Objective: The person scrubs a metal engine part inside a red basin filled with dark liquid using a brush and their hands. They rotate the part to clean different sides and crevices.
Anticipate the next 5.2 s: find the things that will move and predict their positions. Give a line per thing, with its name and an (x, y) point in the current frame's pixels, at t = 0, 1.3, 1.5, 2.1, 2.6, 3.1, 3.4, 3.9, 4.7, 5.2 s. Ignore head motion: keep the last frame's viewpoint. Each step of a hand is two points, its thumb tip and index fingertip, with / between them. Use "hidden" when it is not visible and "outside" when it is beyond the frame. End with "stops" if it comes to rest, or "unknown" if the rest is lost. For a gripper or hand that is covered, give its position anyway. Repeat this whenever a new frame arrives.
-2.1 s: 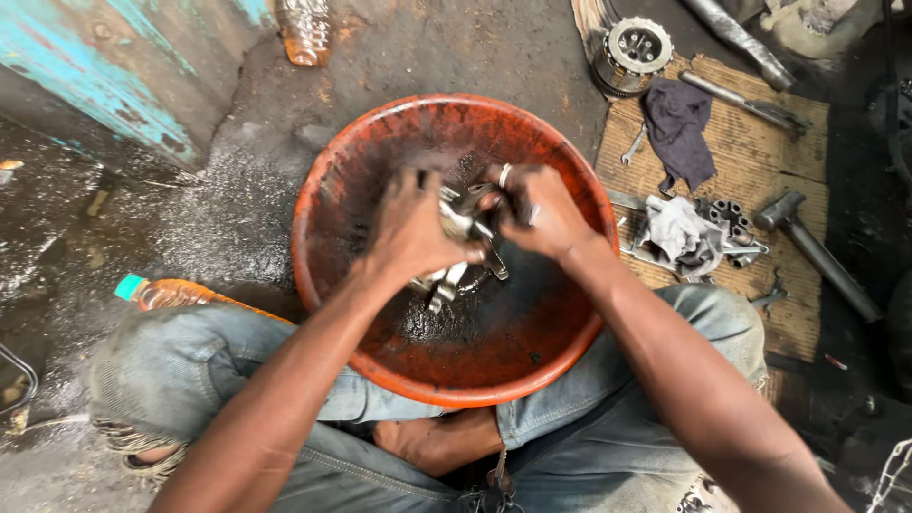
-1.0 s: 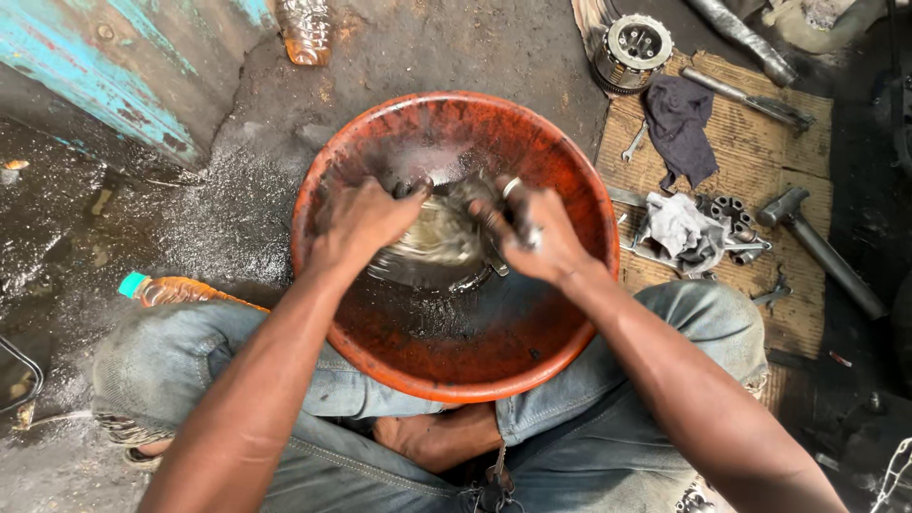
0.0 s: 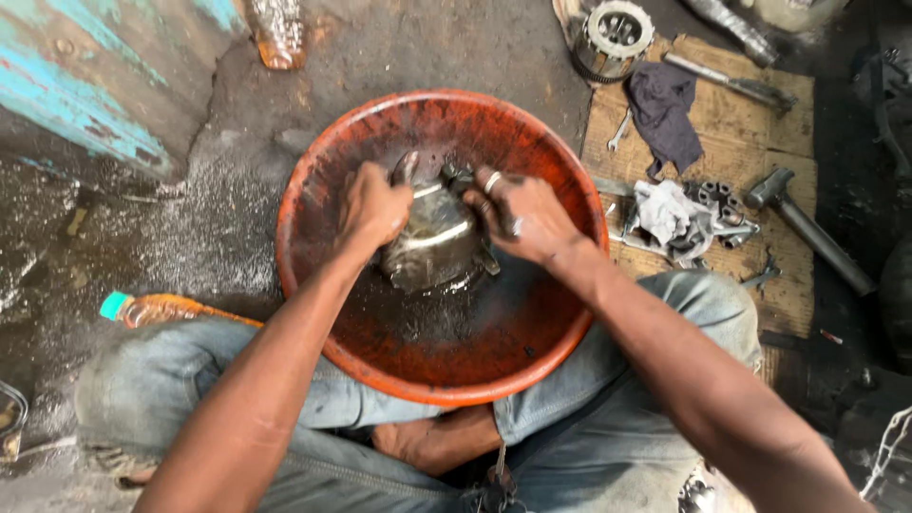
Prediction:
metal engine cover: (432, 237) (437, 254) (439, 243) (447, 249) (464, 244) (466, 252) (464, 252) (461, 250) (437, 251) (427, 252)
small scrub brush: (459, 180) (448, 182) (436, 176) (488, 185) (497, 192) (484, 204) (485, 192) (494, 184) (497, 173) (437, 177)
left hand: (404, 186)/(394, 196) (417, 196)/(408, 175) (423, 204)/(408, 219) (431, 228)/(449, 186) (480, 252)/(459, 196) (448, 256)/(450, 225) (466, 249)/(447, 224) (456, 250)/(438, 238) (407, 195)/(424, 188) (400, 192)/(407, 214)
right hand: (470, 192)/(475, 183) (450, 206)/(454, 204) (442, 192)/(449, 170) (491, 200)/(503, 183) (500, 201)/(499, 152) (481, 220)/(487, 191) (482, 192)/(488, 175) (479, 189)/(486, 184) (485, 184)/(473, 173) (462, 194)/(428, 173)

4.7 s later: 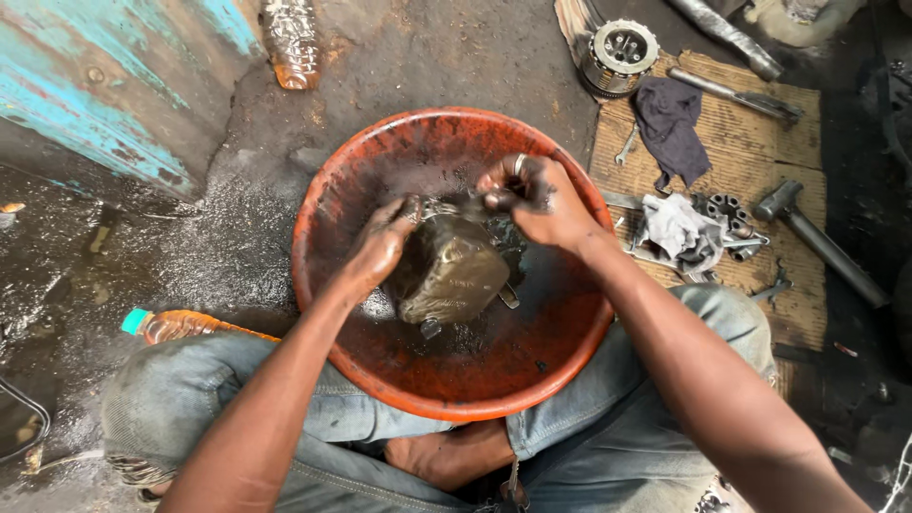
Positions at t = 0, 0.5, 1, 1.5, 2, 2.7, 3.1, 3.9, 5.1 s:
metal engine cover: (447, 266) (438, 268) (437, 274) (436, 283) (435, 274) (429, 284) (438, 284) (430, 280) (427, 267)
small scrub brush: (506, 190) (448, 196) (455, 205) (436, 221) (447, 209) (434, 226) (432, 221) (497, 216) (482, 201)
left hand: (417, 212)/(433, 205) (411, 209)/(417, 231) (411, 206)/(413, 235) (410, 213)/(410, 233) (406, 207)/(407, 238) (405, 205)/(397, 238) (411, 215)/(401, 243) (406, 240)/(408, 232) (391, 211)/(397, 231)
right hand: (494, 200)/(482, 190) (472, 211)/(438, 192) (466, 211)/(443, 197) (472, 233)/(433, 217) (473, 232)/(436, 215) (460, 245)/(431, 224) (461, 250)/(440, 227) (506, 226)/(494, 220) (489, 212)/(496, 189)

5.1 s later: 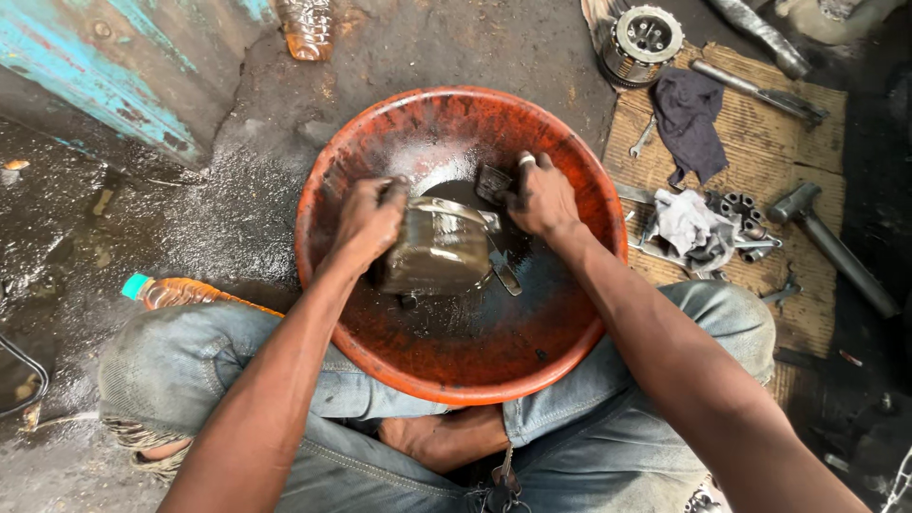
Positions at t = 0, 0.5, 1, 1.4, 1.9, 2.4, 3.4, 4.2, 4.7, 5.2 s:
metal engine cover: (436, 247) (440, 239) (457, 245) (453, 246) (448, 250) (451, 250) (459, 248) (452, 253) (461, 240) (461, 251)
flat metal scraper blade: (504, 272) (515, 242) (483, 168) (486, 173) (474, 171) (480, 170) (498, 156) (474, 163) (502, 157) (500, 139)
left hand: (403, 188)/(408, 209) (397, 195)/(400, 213) (441, 233)/(442, 202) (433, 240)/(435, 206) (447, 234)/(452, 200) (450, 237)/(448, 206) (458, 235)/(454, 184) (445, 245)/(449, 215) (456, 218)/(453, 187) (482, 230)/(471, 174)
right hand: (501, 195)/(510, 173) (526, 229)/(527, 221) (485, 177)/(494, 174) (474, 190)/(475, 192) (457, 192)/(470, 181) (460, 192)/(472, 181) (492, 182)/(491, 169) (455, 206)/(452, 191) (474, 190)/(478, 175) (480, 181)/(490, 180)

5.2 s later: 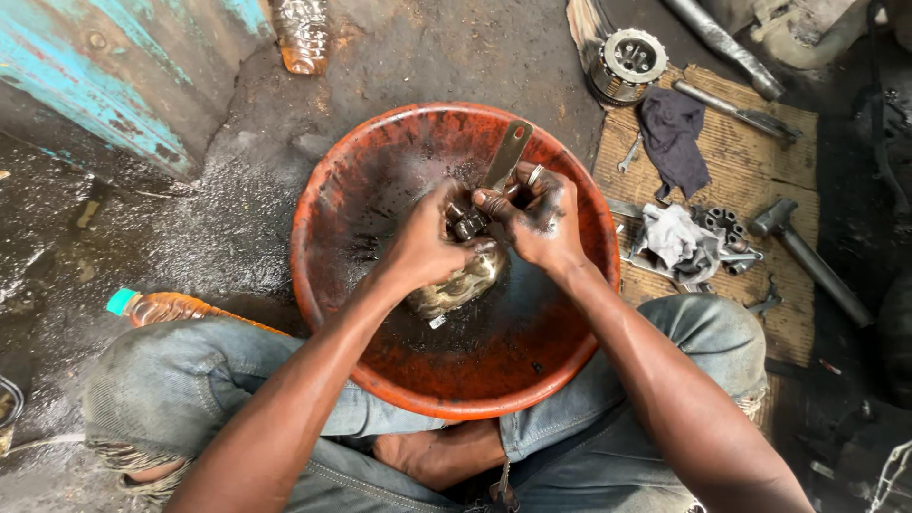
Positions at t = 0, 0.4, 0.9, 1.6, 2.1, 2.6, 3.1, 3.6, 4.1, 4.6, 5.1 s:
metal engine cover: (459, 266) (468, 260) (460, 260) (457, 254) (459, 259) (486, 244) (488, 244) (462, 238) (432, 236) stops
flat metal scraper blade: (504, 158) (516, 173) (503, 182) (498, 181) (485, 193) (534, 161) (552, 151) (543, 150) (490, 154) (472, 158) (463, 161)
left hand: (480, 245)/(469, 189) (482, 230)/(485, 201) (463, 233)/(476, 207) (464, 221)/(466, 187) (466, 226)/(475, 206) (492, 213)/(493, 188) (488, 207)/(486, 192) (459, 203)/(465, 169) (429, 177)/(436, 173) (427, 171)/(437, 177) (428, 174)/(443, 179)
right hand: (479, 197)/(488, 196) (491, 193)/(495, 191) (502, 208)/(488, 203) (495, 203)/(482, 202) (497, 214)/(484, 199) (514, 182)/(521, 176) (515, 181)/(515, 183) (508, 178)/(508, 176) (468, 175)/(468, 169) (462, 172)/(455, 165) (462, 179)/(447, 167)

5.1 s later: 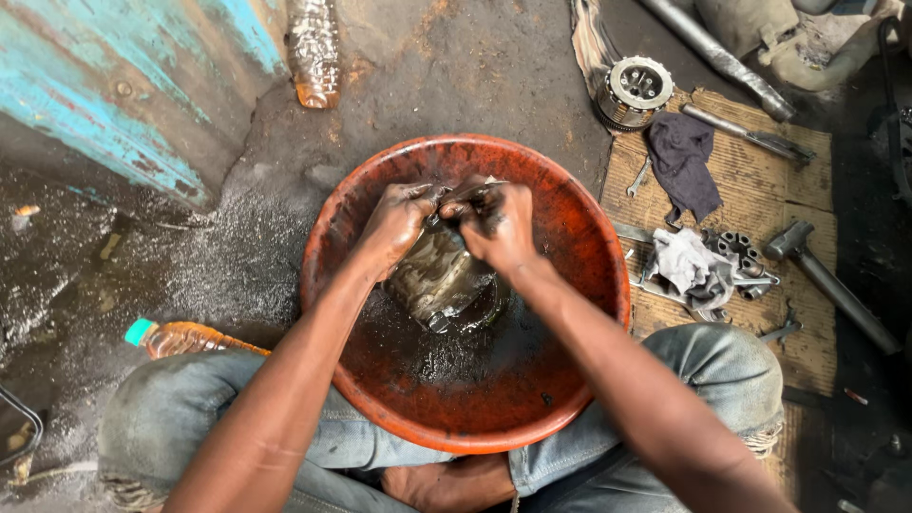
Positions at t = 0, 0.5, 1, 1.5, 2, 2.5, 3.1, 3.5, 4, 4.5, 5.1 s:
metal engine cover: (439, 266) (442, 252) (472, 257) (465, 246) (469, 245) (468, 242) (464, 242) (460, 239) (455, 260) stops
flat metal scraper blade: (466, 192) (524, 170) (495, 175) (482, 224) (480, 230) (488, 224) (483, 221) (487, 224) (465, 250) (476, 255) (470, 282)
left hand: (432, 204)/(447, 209) (420, 187)/(432, 189) (447, 190)/(437, 179) (435, 179)/(422, 171) (448, 192)/(428, 178) (438, 184)/(416, 173) (439, 193)/(412, 173) (428, 186)/(427, 179) (401, 215)/(409, 215) (406, 206)/(410, 209) (410, 212)/(413, 211)
right hand: (465, 210)/(450, 199) (485, 199)/(490, 194) (469, 199)/(485, 209) (484, 253)/(475, 251) (487, 260)/(477, 244) (484, 258)/(486, 250) (484, 258)/(488, 254) (486, 260)/(496, 258) (452, 280)/(454, 272) (485, 269)/(469, 265) (486, 290)/(465, 279)

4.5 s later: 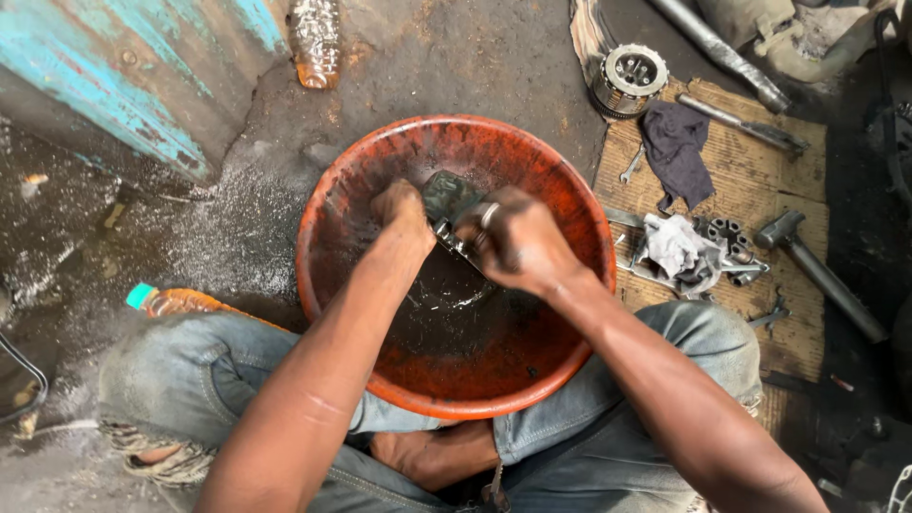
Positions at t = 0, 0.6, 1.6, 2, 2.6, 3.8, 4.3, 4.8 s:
metal engine cover: (456, 237) (455, 242) (465, 173) (470, 168) (466, 229) (432, 235) stops
flat metal scraper blade: (472, 225) (465, 251) (566, 175) (595, 164) (569, 165) (488, 203) (485, 205) (491, 208)
left hand: (406, 184)/(410, 188) (410, 189)/(413, 189) (517, 160)/(486, 174) (521, 204)/(508, 195) (427, 198)/(431, 204) (417, 200)/(392, 204) (416, 200)/(394, 207) (417, 199)/(400, 206)
right hand: (480, 239)/(465, 234) (480, 260)/(460, 248) (543, 190)/(545, 194) (569, 174)/(592, 187) (535, 183)/(534, 190) (458, 218)/(459, 220) (462, 225)/(474, 227) (464, 225)/(489, 222)

